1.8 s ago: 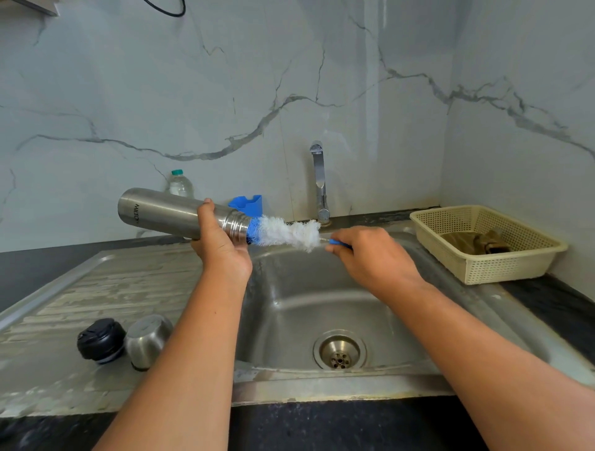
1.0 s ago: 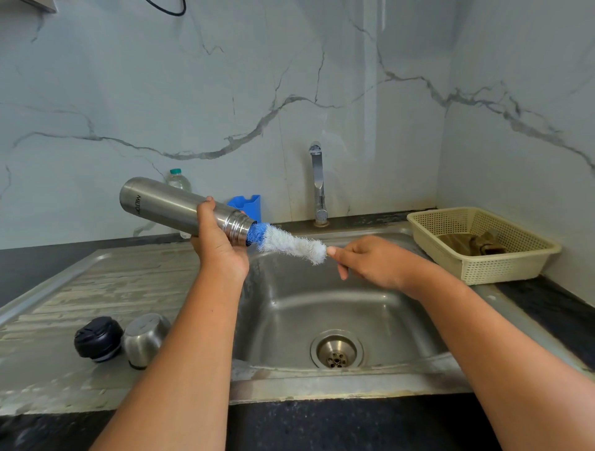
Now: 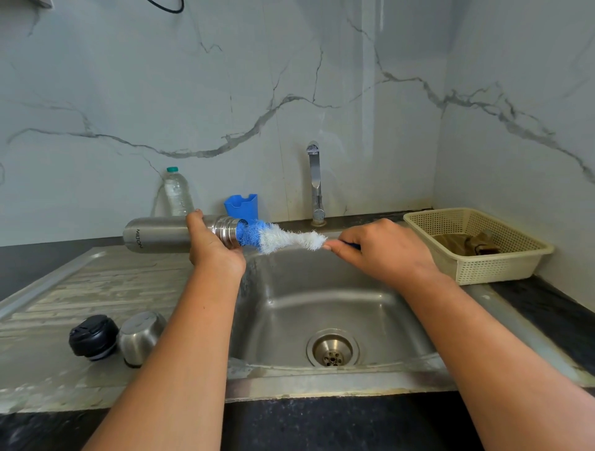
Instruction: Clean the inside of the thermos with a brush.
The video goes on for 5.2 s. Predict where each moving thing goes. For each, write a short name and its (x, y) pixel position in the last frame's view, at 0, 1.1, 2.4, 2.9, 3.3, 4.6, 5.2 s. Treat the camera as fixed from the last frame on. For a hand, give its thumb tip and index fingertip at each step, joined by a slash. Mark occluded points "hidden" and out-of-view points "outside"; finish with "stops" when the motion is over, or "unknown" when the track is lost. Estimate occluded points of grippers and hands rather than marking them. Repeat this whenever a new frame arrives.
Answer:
stainless steel thermos: (180, 233) (171, 217) (167, 232) (180, 221) (187, 217) (204, 215) (198, 217)
blue and white bottle brush: (297, 240) (300, 239) (325, 232) (312, 238) (315, 231) (322, 228) (314, 230)
left hand: (208, 204)/(216, 217) (205, 201)/(201, 214) (193, 204)/(196, 220) (211, 198)/(213, 217) (223, 194)/(220, 212) (248, 201)/(240, 205) (214, 190)/(236, 199)
right hand: (325, 240)/(363, 257) (330, 243)/(363, 261) (356, 237)/(373, 256) (339, 250)/(333, 258) (342, 249)/(338, 261) (347, 246)/(345, 260) (337, 248)/(344, 271)

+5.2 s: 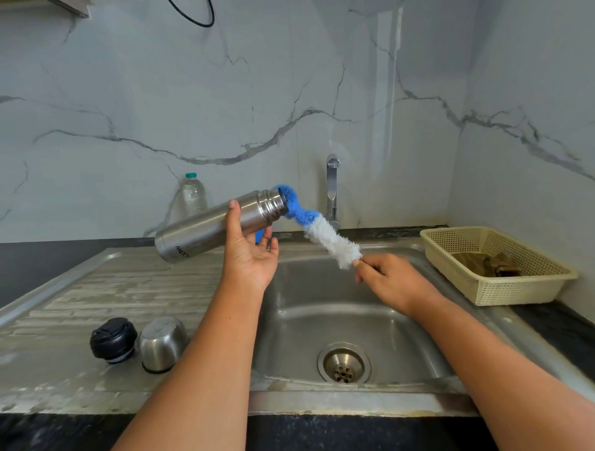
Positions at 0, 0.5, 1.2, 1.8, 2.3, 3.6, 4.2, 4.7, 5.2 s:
stainless steel thermos: (220, 225) (216, 228) (222, 229) (210, 232) (216, 230) (200, 249) (202, 251) (204, 248) (201, 253)
blue and white bottle brush: (334, 243) (329, 248) (326, 245) (337, 250) (338, 254) (327, 269) (331, 244) (330, 264) (329, 260)
left hand: (239, 199)/(257, 208) (232, 199)/(254, 208) (258, 200)/(254, 208) (248, 206)/(242, 215) (260, 211)/(248, 219) (230, 210)/(230, 229) (225, 211)/(231, 235) (234, 209)/(237, 231) (222, 209)/(234, 232)
right hand: (357, 262)/(363, 285) (352, 266)/(355, 290) (350, 262)/(352, 287) (366, 261)/(368, 286) (363, 263)/(368, 288) (359, 286)/(348, 279) (358, 266)/(343, 269) (355, 289)/(344, 293) (355, 283)/(345, 289)

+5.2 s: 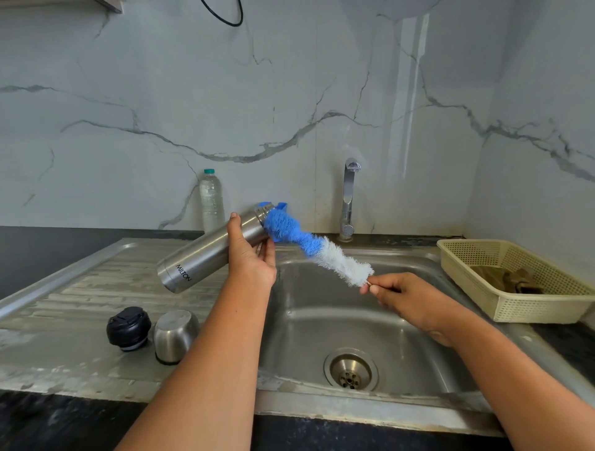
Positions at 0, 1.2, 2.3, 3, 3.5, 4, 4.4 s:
stainless steel thermos: (218, 249) (241, 223) (226, 225) (243, 223) (252, 221) (271, 216) (322, 227)
blue and white bottle brush: (344, 264) (357, 249) (345, 259) (348, 257) (365, 241) (370, 225) (394, 216)
left hand: (241, 207)/(250, 230) (279, 207)/(268, 215) (267, 203)/(260, 209) (286, 213)/(268, 218) (290, 216)/(278, 217) (313, 223)/(286, 216) (347, 241)/(335, 227)
right hand: (369, 289)/(359, 294) (381, 272)/(372, 285) (373, 275)/(369, 298) (376, 270)/(374, 294) (383, 262)/(372, 278) (379, 254)/(380, 267) (381, 240)/(391, 238)

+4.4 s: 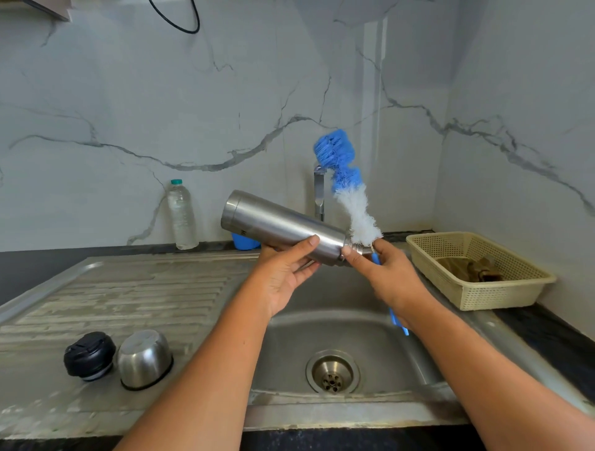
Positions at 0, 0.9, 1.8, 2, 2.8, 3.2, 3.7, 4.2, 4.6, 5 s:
stainless steel thermos: (291, 232) (293, 233) (265, 236) (258, 254) (259, 254) (256, 243) (273, 251) (292, 249) (279, 259) (252, 259)
blue and white bottle brush: (360, 217) (357, 221) (347, 234) (343, 235) (349, 235) (349, 237) (345, 242) (348, 245) (364, 256) (360, 253)
left hand: (316, 244)/(305, 230) (291, 217)/(277, 209) (291, 236)/(262, 211) (290, 251)/(273, 216) (288, 254)/(270, 215) (288, 240)/(262, 220) (300, 236)/(266, 219) (316, 251)/(287, 219) (303, 279)/(299, 231) (281, 271)/(278, 237)
right hand: (347, 241)/(360, 237) (349, 255)/(349, 254) (361, 239)/(354, 240) (356, 242)/(354, 239) (361, 243)/(361, 248) (360, 241)/(357, 252) (359, 240)/(357, 264) (362, 247)/(370, 267) (373, 248)/(383, 273) (370, 249)/(376, 271)

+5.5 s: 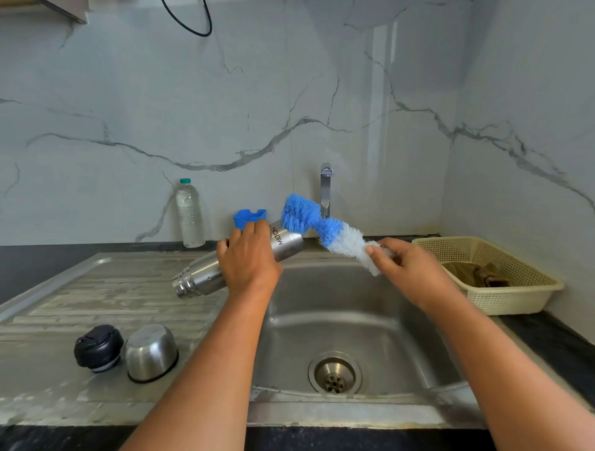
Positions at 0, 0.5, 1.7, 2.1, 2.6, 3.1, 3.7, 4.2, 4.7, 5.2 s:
stainless steel thermos: (240, 260) (241, 263) (257, 244) (261, 231) (251, 226) (276, 228) (290, 225) (295, 237) (294, 253) (292, 253)
blue and white bottle brush: (358, 248) (346, 246) (334, 247) (347, 238) (354, 240) (354, 233) (364, 234) (365, 237) (360, 246) (359, 235)
left hand: (274, 260)/(265, 231) (273, 260)/(259, 233) (282, 244)/(256, 212) (288, 236)/(259, 202) (282, 230)/(248, 197) (301, 235)/(271, 200) (313, 235)/(283, 198) (317, 237)/(289, 212) (317, 246)/(292, 221) (301, 224)/(280, 217)
right hand: (371, 243)/(370, 248) (358, 245)/(357, 249) (344, 245)/(353, 271) (357, 237)/(362, 260) (365, 240)/(365, 262) (364, 236)/(368, 261) (377, 233)/(385, 256) (378, 236)/(377, 259) (372, 243)/(374, 267) (364, 240)/(364, 252)

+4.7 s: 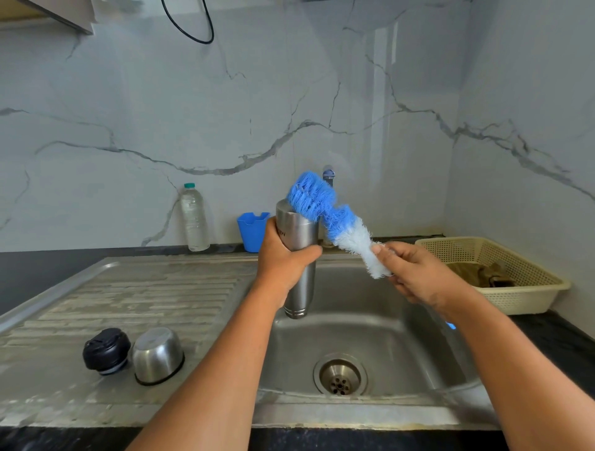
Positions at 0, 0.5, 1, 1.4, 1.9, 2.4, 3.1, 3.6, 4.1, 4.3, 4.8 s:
stainless steel thermos: (297, 255) (295, 255) (333, 252) (320, 255) (334, 214) (279, 230) (248, 228) (244, 229) (242, 227) (246, 228) (248, 229)
blue and white bottle brush: (363, 247) (361, 237) (401, 212) (394, 218) (431, 214) (381, 223) (341, 232) (333, 234) (329, 241) stops
left hand: (319, 248)/(295, 224) (303, 226)/(283, 220) (359, 274)/(338, 229) (350, 277)/(352, 224) (359, 234)/(347, 243) (291, 213)/(291, 222) (261, 210)/(261, 223) (258, 210)/(258, 220) (223, 206)/(241, 216) (239, 209)/(245, 226) (240, 210)/(240, 228)
right hand: (374, 244)/(377, 268) (366, 241)/(367, 253) (374, 233)/(384, 224) (368, 240)/(380, 244) (392, 219)/(396, 236) (377, 225)/(368, 238) (352, 272)/(349, 237) (341, 271)/(333, 280) (348, 264)/(345, 284) (348, 265)/(347, 287) (352, 261)/(351, 285)

